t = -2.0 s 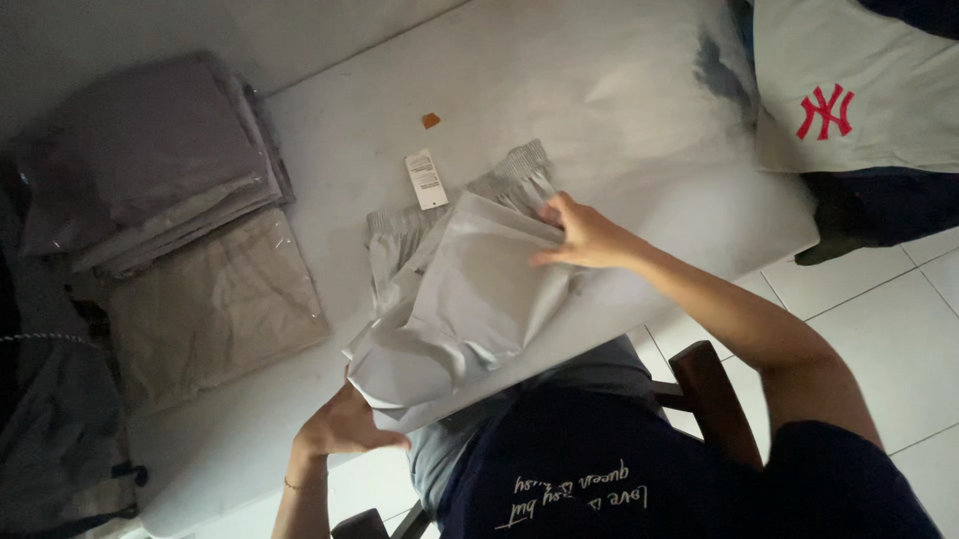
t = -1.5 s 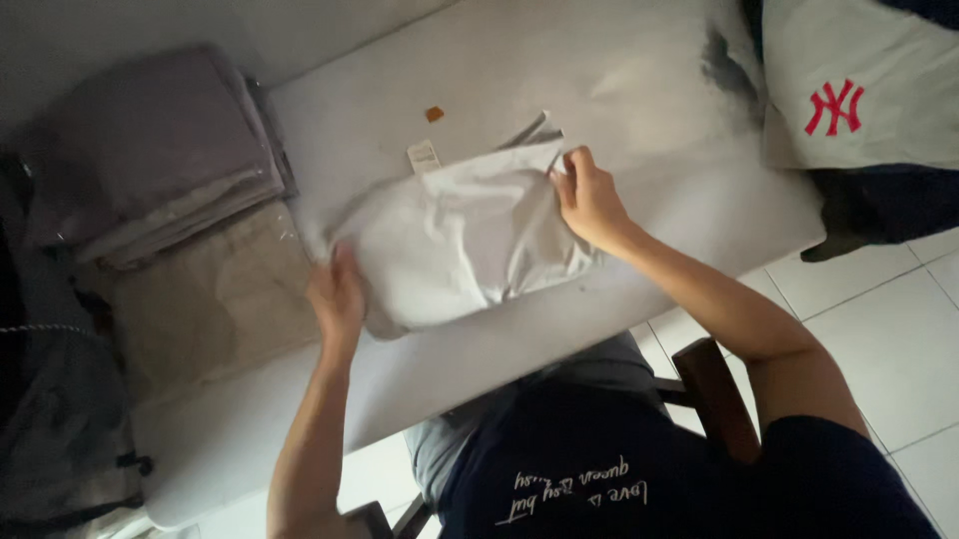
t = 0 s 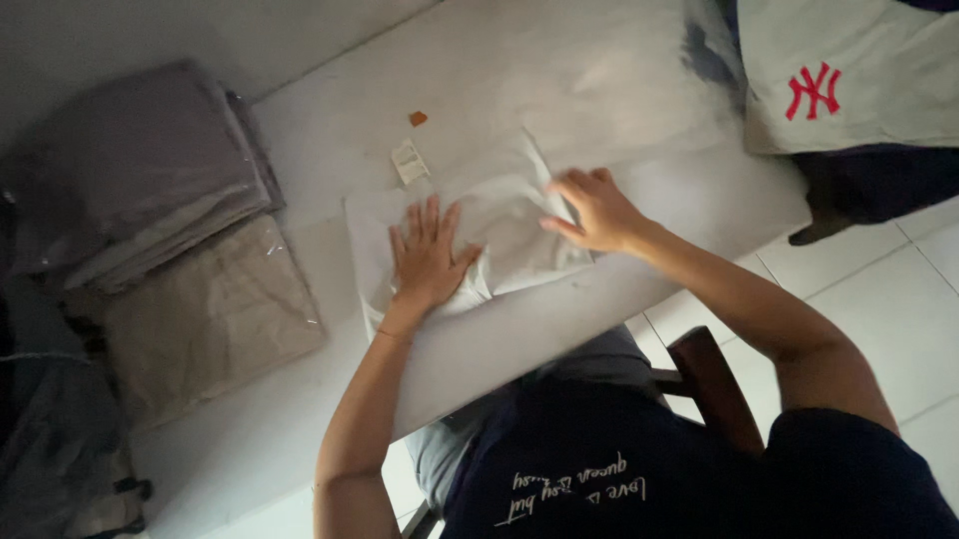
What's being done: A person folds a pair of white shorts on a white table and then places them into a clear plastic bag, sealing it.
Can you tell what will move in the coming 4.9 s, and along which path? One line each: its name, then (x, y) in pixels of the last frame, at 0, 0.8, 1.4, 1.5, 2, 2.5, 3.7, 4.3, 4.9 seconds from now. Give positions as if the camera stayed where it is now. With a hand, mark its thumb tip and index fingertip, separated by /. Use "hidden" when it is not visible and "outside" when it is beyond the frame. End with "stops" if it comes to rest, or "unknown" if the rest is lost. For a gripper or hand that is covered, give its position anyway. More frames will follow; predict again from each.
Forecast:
left hand: (479, 245)/(454, 206) (480, 247)/(458, 204) (482, 253)/(458, 204) (479, 251)/(458, 206) (394, 290)/(378, 266) (378, 340)/(361, 350) (417, 262)/(390, 225) (404, 207)/(391, 202) (418, 218)/(412, 228)
right hand: (546, 223)/(547, 192) (608, 259)/(609, 258) (469, 274)/(450, 234) (437, 262)/(430, 214) (481, 216)/(479, 178) (481, 219)/(478, 176) (486, 205)/(492, 160) (402, 178)/(417, 150) (396, 180)/(394, 181)

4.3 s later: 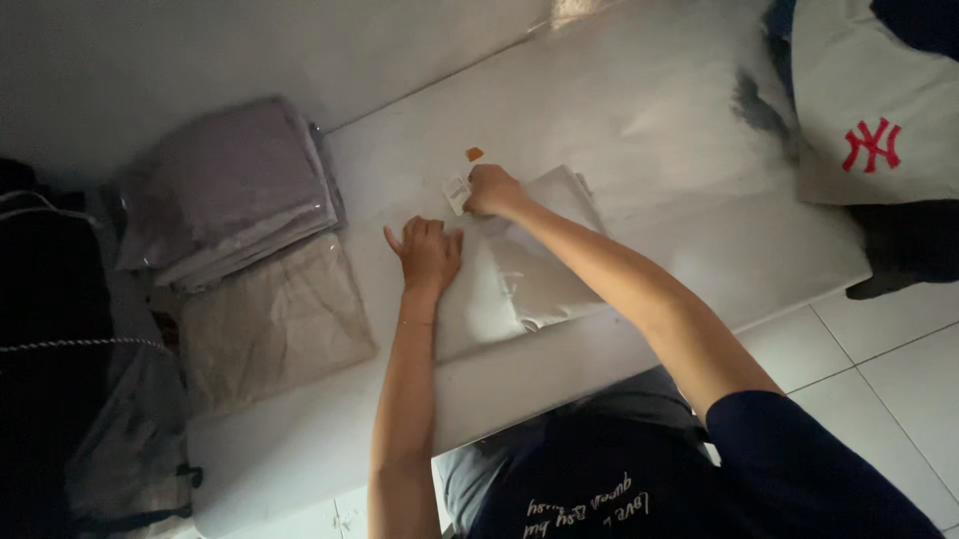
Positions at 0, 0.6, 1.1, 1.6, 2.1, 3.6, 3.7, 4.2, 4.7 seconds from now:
left hand: (455, 236)/(443, 230) (468, 246)/(463, 255) (457, 229)/(448, 228) (448, 231)/(435, 218) (453, 238)/(443, 218) (453, 256)/(439, 228) (458, 255)/(442, 225) (489, 310)/(492, 270) (612, 192)/(615, 166)
right hand: (455, 208)/(471, 184) (452, 211)/(450, 211) (452, 232)/(441, 226) (475, 217)/(467, 190) (540, 234)/(533, 198) (556, 222)/(567, 181) (558, 219)/(573, 180) (598, 284)/(581, 242) (692, 120)/(716, 91)

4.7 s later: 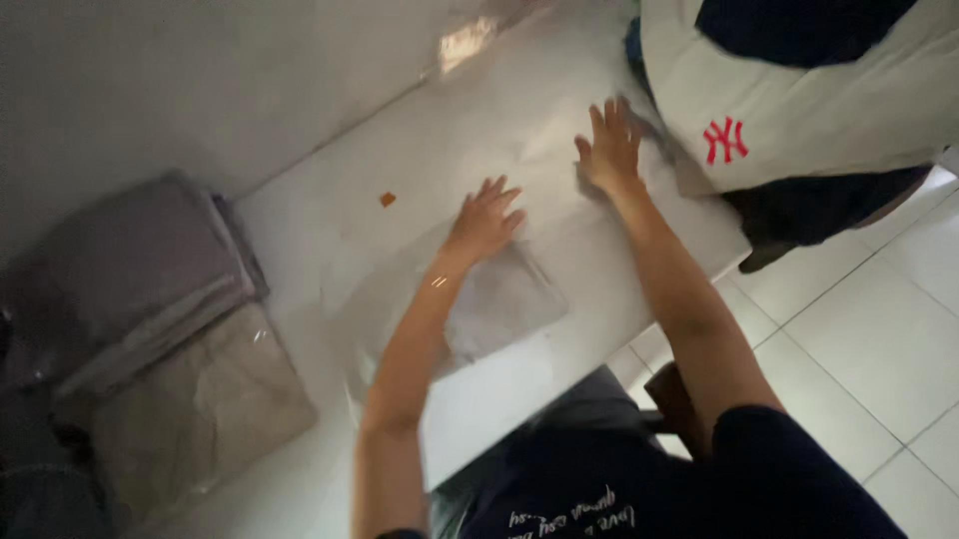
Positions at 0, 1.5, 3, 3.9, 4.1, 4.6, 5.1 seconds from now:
white shorts: (450, 311) (450, 311) (450, 311) (450, 311) (450, 311) (448, 297) (466, 287)
clear plastic bag: (562, 127) (460, 275) (381, 317) (178, 427) (146, 421) (267, 342) (256, 344)
left hand: (521, 214)/(520, 189) (411, 279)/(428, 277) (418, 292)/(412, 288) (530, 365)/(519, 330) (529, 359)/(520, 325) (482, 378)/(475, 325) (448, 375)/(422, 334)
right hand: (580, 137)/(594, 109) (593, 127)/(510, 167) (452, 257)/(453, 260) (341, 374)/(333, 368) (341, 366)/(348, 358) (501, 255)/(514, 214) (502, 262)/(509, 238)

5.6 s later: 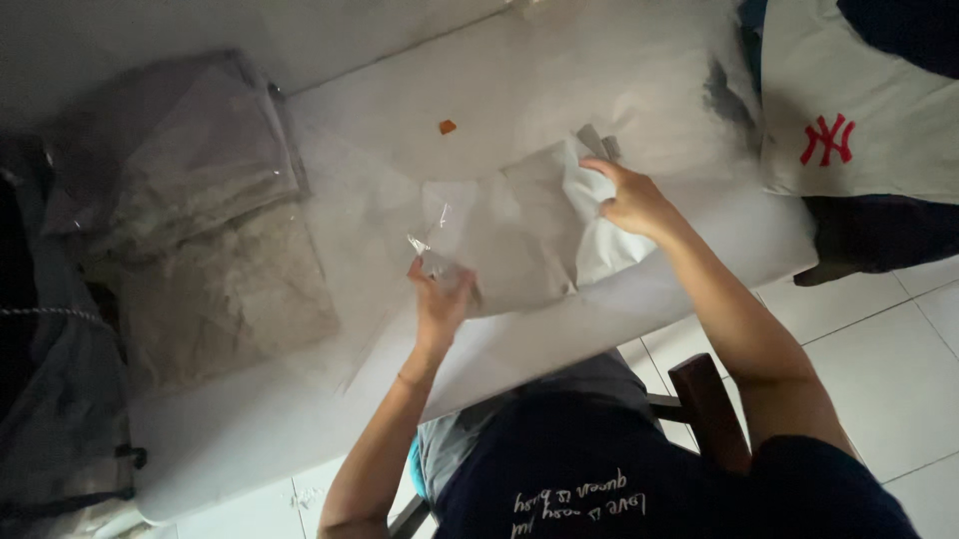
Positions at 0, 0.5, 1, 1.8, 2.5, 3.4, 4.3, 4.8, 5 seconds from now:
white shorts: (532, 232) (541, 196) (568, 200) (561, 168) (510, 268) (461, 256) (473, 231) stops
clear plastic bag: (300, 255) (300, 255) (288, 257) (420, 287) (427, 264) (440, 232) (458, 229) (455, 221) (455, 220)
left hand: (470, 270)/(420, 257) (553, 249)/(549, 220) (394, 294)/(385, 291) (518, 265)/(517, 259) (466, 248)/(466, 242) (477, 246)/(478, 244) (503, 249)/(501, 248) (500, 252)/(504, 252) (512, 262)/(523, 265)
right hand: (605, 207)/(581, 159) (530, 186)/(552, 207) (582, 189)/(595, 181) (590, 175)/(588, 117) (479, 254)/(461, 230) (445, 254)/(433, 198) (500, 283)/(480, 286) (534, 212)/(550, 196) (510, 194)/(527, 209)

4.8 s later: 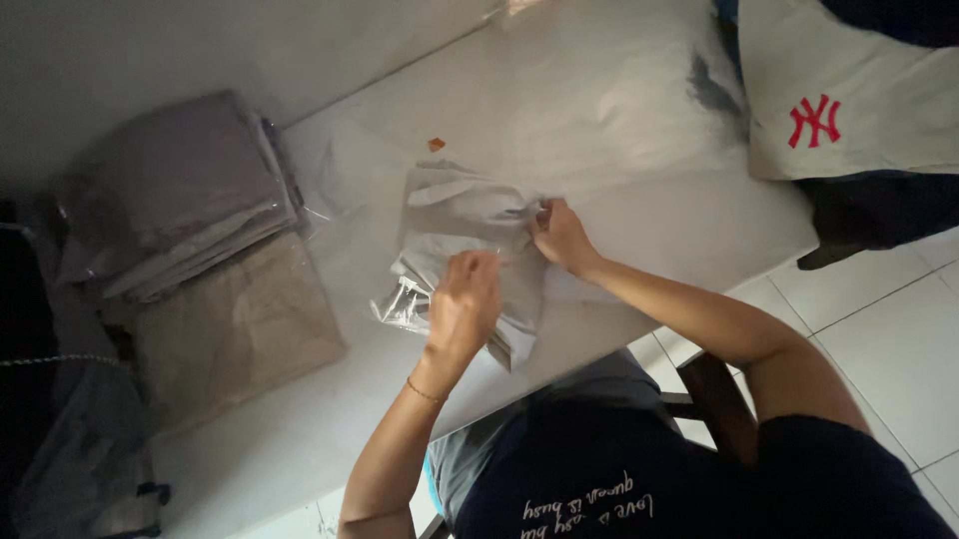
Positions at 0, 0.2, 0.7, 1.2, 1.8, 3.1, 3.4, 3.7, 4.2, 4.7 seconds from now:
white shorts: (472, 252) (473, 251) (490, 244) (487, 243) (475, 248) (445, 252) (447, 258) (443, 251) (442, 251) (457, 238)
clear plastic bag: (442, 243) (442, 242) (460, 236) (463, 251) (478, 259) (469, 263) (468, 259) (460, 257) (464, 251) (483, 245)
left hand: (493, 268)/(497, 268) (506, 277)/(518, 279) (506, 273)/(513, 273) (513, 286)/(515, 283) (579, 387)/(580, 349) (617, 352)/(612, 322) (540, 285)/(533, 258) (551, 278)/(559, 251) (551, 281)/(555, 261) (565, 273)/(580, 262)
right hand: (528, 224)/(543, 207) (502, 210)/(521, 222) (544, 236)/(560, 223) (495, 295)/(498, 281) (513, 306)/(493, 288) (486, 307)/(451, 291) (452, 247)/(437, 230) (422, 222)/(425, 186) (419, 224)/(418, 198) (466, 212)/(474, 175)

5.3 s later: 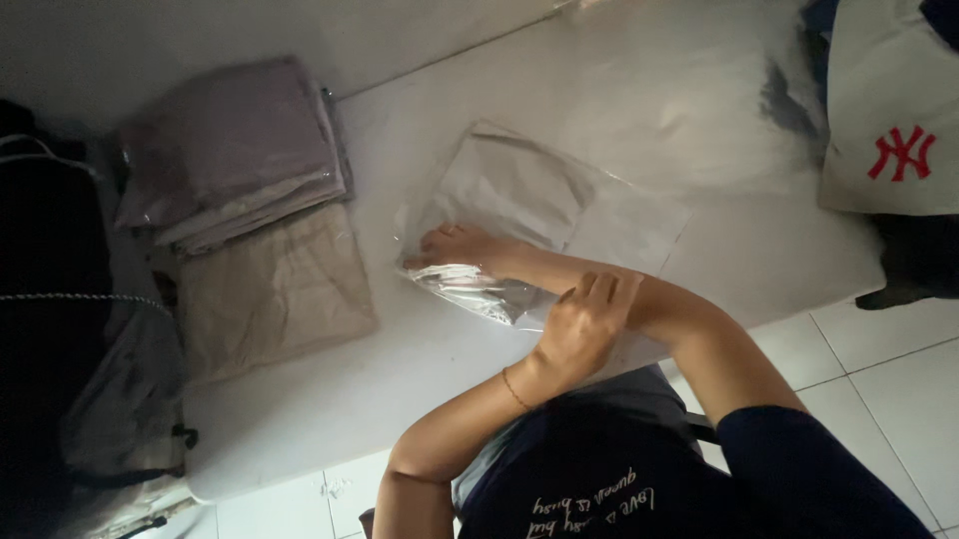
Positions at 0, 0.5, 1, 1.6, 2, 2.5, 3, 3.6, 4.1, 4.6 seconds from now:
white shorts: (498, 222) (494, 225) (527, 220) (537, 219) (536, 220) (536, 211) (515, 195) (515, 194) (524, 202) (523, 203)
clear plastic bag: (532, 240) (526, 245) (554, 241) (574, 244) (570, 245) (554, 261) (539, 247) (542, 246) (569, 244) (569, 245)
left hand: (607, 288)/(622, 293) (607, 287)/(621, 297) (613, 305)/(622, 303) (456, 271)/(425, 257) (496, 293)/(455, 295) (490, 314)/(461, 303) (498, 334)/(475, 307) (469, 306)/(460, 290) (533, 328)/(523, 310) (535, 332)/(524, 313)
right hand: (405, 277)/(412, 251) (455, 276)/(430, 254) (473, 261)/(463, 221) (553, 256)/(537, 216) (579, 293)/(555, 249) (526, 294)/(513, 256) (500, 267)/(485, 234) (500, 262)/(500, 231) (524, 164)/(540, 125) (519, 161)/(541, 116)

